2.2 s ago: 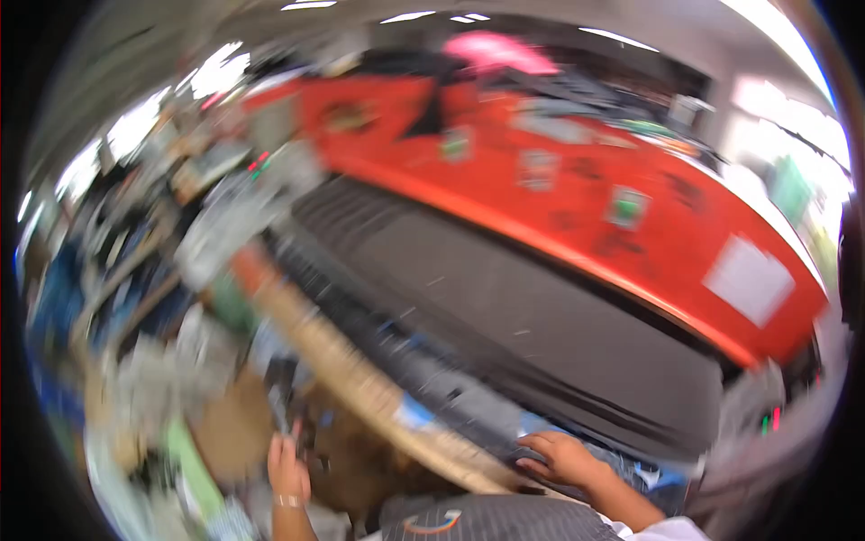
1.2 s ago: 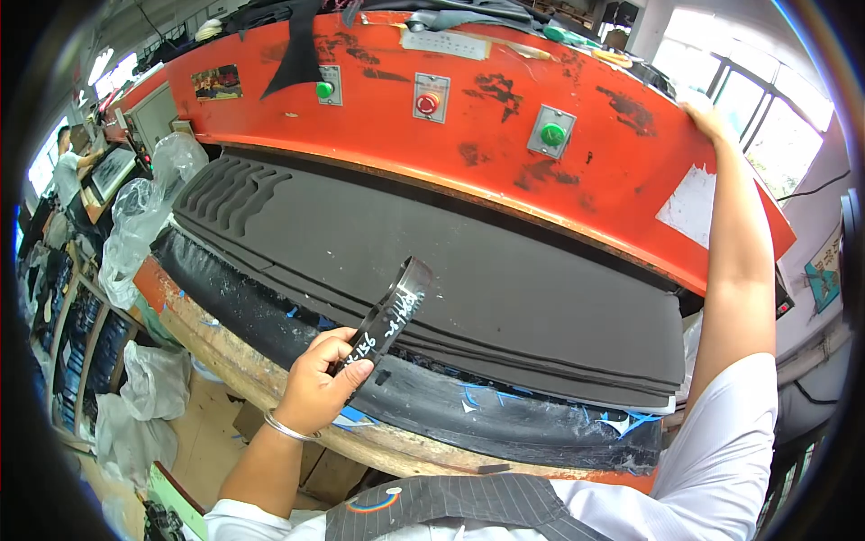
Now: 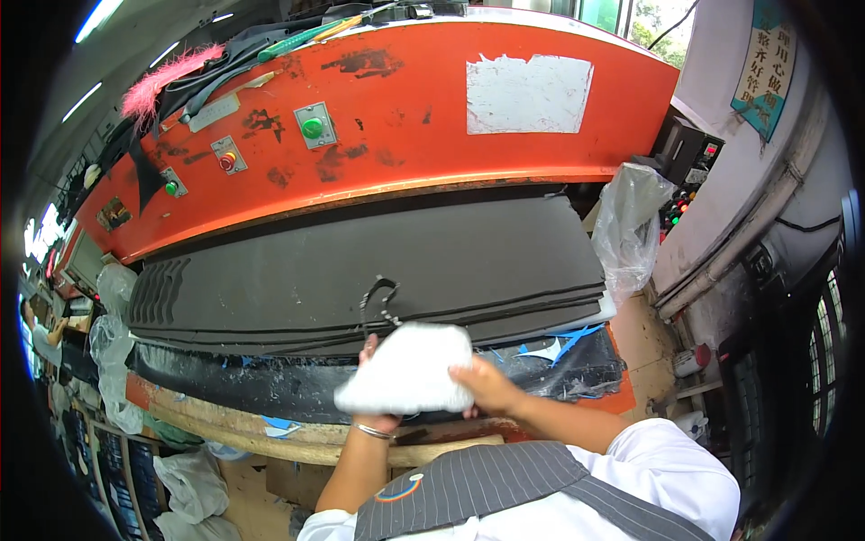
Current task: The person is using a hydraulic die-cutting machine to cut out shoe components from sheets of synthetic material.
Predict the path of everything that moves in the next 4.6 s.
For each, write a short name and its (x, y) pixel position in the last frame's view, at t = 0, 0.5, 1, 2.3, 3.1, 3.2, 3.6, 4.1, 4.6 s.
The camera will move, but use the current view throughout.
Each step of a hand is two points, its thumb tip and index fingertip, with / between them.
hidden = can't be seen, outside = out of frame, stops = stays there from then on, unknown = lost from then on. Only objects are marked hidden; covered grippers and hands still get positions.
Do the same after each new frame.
curved metal cutting die: (377, 311) (361, 342) (448, 350) (476, 431) (186, 297) (184, 293) (180, 295) (179, 295) (174, 290)
white wax-like block: (408, 371) (504, 63) (541, 9) hidden hidden hidden hidden hidden hidden
sliding press table with black mat: (324, 399) (324, 399) (324, 399) (324, 399) (324, 399) (324, 399) (324, 399) (324, 399) (193, 362)
stack of dark gray foam sheets: (372, 270) (372, 270) (372, 270) (372, 270) (372, 270) (372, 270) (372, 270) (372, 270) (309, 301)
left hand: (363, 351)/(381, 337) (343, 358)/(354, 347) (446, 388)/(438, 375) (467, 461)/(448, 436) (176, 443)/(171, 438) (165, 422)/(161, 417) (170, 339)/(167, 325) (179, 330)/(177, 315) (166, 297)/(165, 284)
right hand: (449, 368)/(441, 367) (555, 75)/(538, 79) (673, 103)/(679, 101) (534, 434)/(492, 403) (184, 327)/(198, 313) (179, 325)/(192, 311) (185, 329)/(185, 307) (183, 329)/(184, 310) (209, 221)/(224, 199)

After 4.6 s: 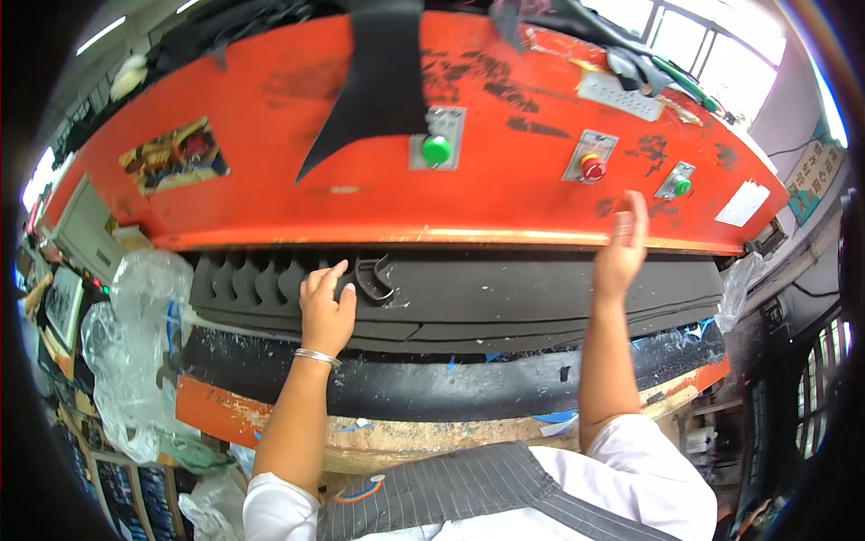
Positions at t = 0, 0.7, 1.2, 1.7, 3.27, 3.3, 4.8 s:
curved metal cutting die: (374, 279) hidden hidden hidden (405, 237) (402, 245) hidden
sliding press table with black mat: (446, 399) (514, 310) (514, 310) (447, 371) (391, 426) stops
left hand: (349, 288)/(345, 265) (471, 230)/(456, 242) (435, 393)/(429, 394) (428, 399)/(417, 405) (370, 299)/(365, 291) (369, 289)/(367, 283) (515, 213)/(485, 234)
right hand: (624, 211)/(632, 191) (712, 157)/(720, 155) (598, 262)/(615, 235) (472, 425)/(472, 396) (389, 254)/(381, 254) (393, 255)/(387, 256) (732, 209)/(742, 209)

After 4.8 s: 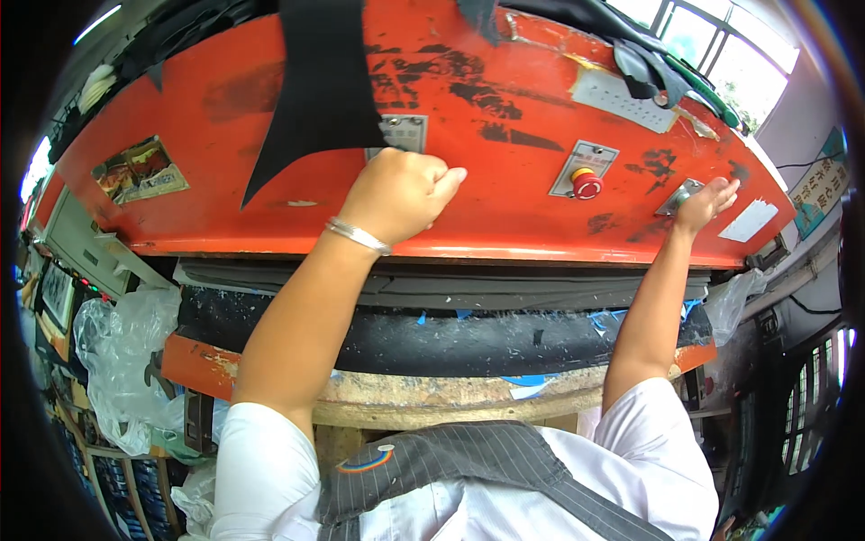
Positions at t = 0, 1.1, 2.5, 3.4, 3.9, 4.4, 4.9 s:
curved metal cutting die: hidden hidden (398, 229) (427, 237) (420, 270) hidden hidden
sliding press table with black mat: (453, 362) (508, 358) (416, 388) (416, 388) (433, 391) (452, 349) (452, 349)
stack of dark gray foam sheets: (466, 288) (466, 288) (466, 288) (466, 288) (456, 287) (457, 267) (457, 267)
left hand: (459, 174)/(433, 196) (390, 391)/(379, 393) (402, 292)/(381, 267) (397, 267)/(407, 247) (391, 270)/(396, 250) (447, 180)/(424, 198) (402, 405)/(400, 387)
right hand: (721, 179)/(735, 183) (456, 422)/(469, 391) (390, 252)/(394, 246) (425, 307)/(435, 245) (441, 308)/(466, 232) (713, 193)/(734, 190) (394, 438)/(368, 408)

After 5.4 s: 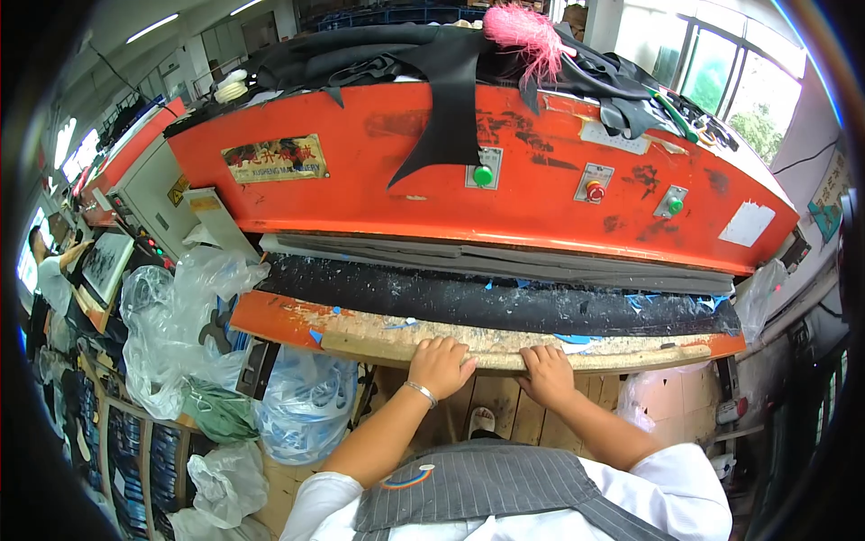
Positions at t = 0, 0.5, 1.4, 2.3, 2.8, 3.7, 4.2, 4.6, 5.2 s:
curved metal cutting die: hidden hidden (495, 200) (496, 227) hidden hidden hidden (496, 264) (495, 263)
sliding press table with black mat: (487, 325) (495, 318) (473, 327) (493, 349) (508, 330) (508, 330) (506, 317) (488, 367) (480, 404)
stack of dark gray foam sheets: (493, 264) (506, 256) (496, 241) (517, 261) (510, 271) (510, 271) (511, 258) (505, 280) (507, 295)
left hand: (473, 362)/(464, 352) (466, 338)/(453, 337) (484, 258)/(477, 246) (469, 243)/(476, 232) (499, 175)/(488, 184) (512, 362)/(506, 350) (509, 359)/(498, 356) (511, 377)/(493, 378) (497, 298)/(484, 291)
right hand: (519, 381)/(524, 353) (508, 364)/(521, 346) (493, 196)/(487, 199) (494, 273)/(499, 227) (680, 177)/(695, 174) (547, 383)/(538, 342) (535, 382)/(545, 359) (540, 383)/(535, 370) (489, 270)/(486, 272)

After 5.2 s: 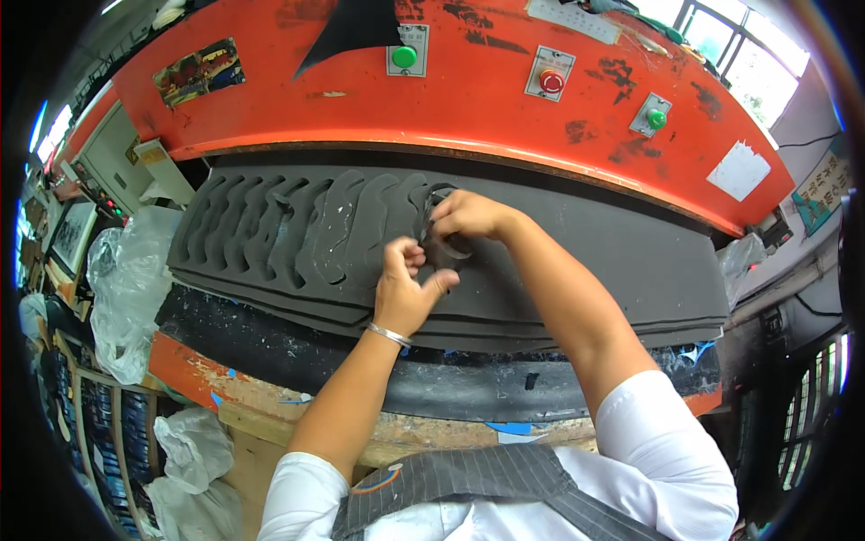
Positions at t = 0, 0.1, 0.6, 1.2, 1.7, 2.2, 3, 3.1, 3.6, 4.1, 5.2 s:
curved metal cutting die: (443, 223) (478, 199) (473, 238) (495, 222) hidden hidden hidden hidden (485, 195) (567, 109) (600, 127)
sliding press table with black mat: (439, 399) (439, 399) (439, 399) (439, 399) (439, 399) (439, 399) (519, 308) (505, 323) (535, 333) stops
stack of dark gray foam sheets: (466, 264) (466, 264) (466, 264) (466, 264) (466, 264) (466, 264) (530, 241) (527, 238) (551, 181) stops
left hand: (446, 271)/(428, 262) (454, 293)/(438, 278) (435, 262)/(449, 244) (429, 158)/(428, 159) (510, 275)/(495, 282) (515, 371)/(504, 340) (511, 371)/(483, 358) (522, 387)/(490, 375) (489, 253)/(483, 247) (500, 217)/(488, 208) (459, 119)/(456, 123)
right hand: (436, 234)/(433, 236) (478, 185)/(468, 184) (470, 307)/(474, 245) (689, 147)/(687, 123) (580, 184)/(593, 155) (505, 390)/(484, 334) (515, 390)/(526, 353) (524, 400)/(532, 367) (481, 235)/(479, 219) (545, 143)/(545, 150) (678, 115)/(686, 102)

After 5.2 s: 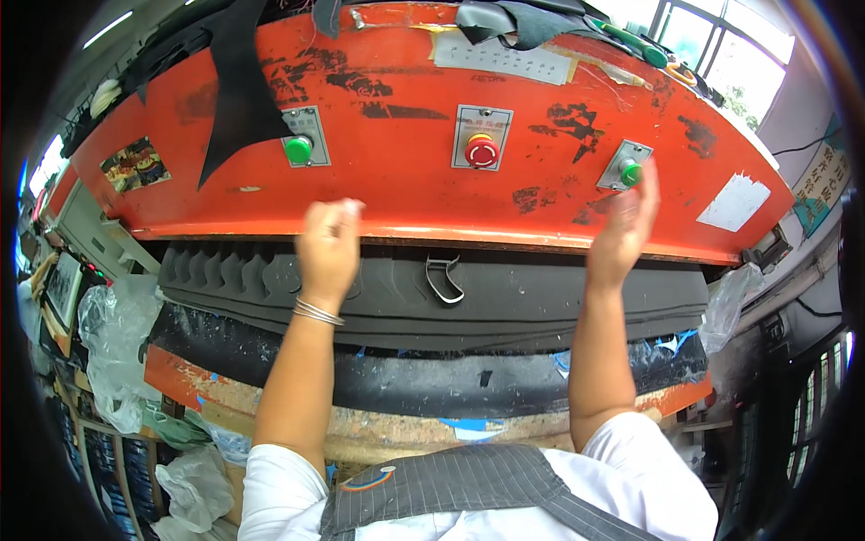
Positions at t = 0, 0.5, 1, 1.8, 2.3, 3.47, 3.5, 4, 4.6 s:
curved metal cutting die: (443, 279) (443, 279) (443, 279) (443, 279) (443, 279) (484, 256) (484, 258) (492, 266) hidden
sliding press table with black mat: (432, 403) (432, 403) (432, 403) (466, 370) (463, 389) stops
stack of dark gray foam sheets: (439, 298) (439, 298) (439, 298) (464, 276) (458, 283) stops
left hand: (353, 210)/(355, 208) (403, 289)/(387, 303) (439, 428)/(439, 405) (443, 396)/(431, 398) (459, 342)/(451, 334) (452, 254)/(463, 239) (451, 254)/(463, 239) (325, 162)/(331, 170) (468, 422)/(465, 405)
right hand: (619, 191)/(643, 164) (554, 245)/(571, 222) (416, 463)/(403, 447) (491, 417)/(491, 396) (475, 304)/(472, 275) (482, 319)/(485, 257) (480, 318)/(485, 256) (661, 158)/(692, 140) (452, 431)/(444, 417)

